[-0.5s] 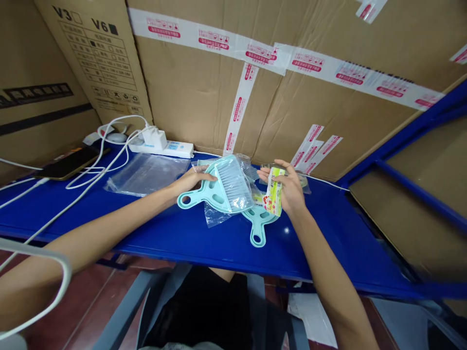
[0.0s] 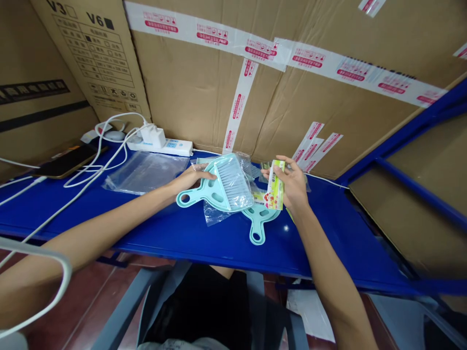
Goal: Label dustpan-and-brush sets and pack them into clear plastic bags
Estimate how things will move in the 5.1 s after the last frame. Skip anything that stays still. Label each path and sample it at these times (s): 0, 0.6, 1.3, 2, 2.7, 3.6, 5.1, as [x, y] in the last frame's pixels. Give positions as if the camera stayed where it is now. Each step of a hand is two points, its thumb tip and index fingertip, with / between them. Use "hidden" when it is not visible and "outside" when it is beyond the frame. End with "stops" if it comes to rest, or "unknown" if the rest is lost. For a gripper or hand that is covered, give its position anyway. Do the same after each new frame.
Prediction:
teal dustpan-and-brush set with clear plastic bag: [222, 185] [218, 173] [220, 177] [221, 179] [221, 179] [221, 179] [223, 186]
yellow-green printed label card: [275, 185] [254, 170] [252, 165] [250, 167] [249, 167] [250, 168] [249, 172]
left hand: [218, 180]/[220, 172] [212, 173]/[213, 165] [214, 176]/[216, 166] [216, 177]/[217, 169] [217, 177]/[218, 170] [218, 177]/[218, 169] [220, 181]/[222, 174]
right hand: [272, 167]/[278, 160] [267, 171]/[271, 165] [258, 175]/[267, 168] [252, 176]/[255, 186] [251, 178]/[252, 176] [253, 177]/[253, 176] [248, 181]/[251, 184]

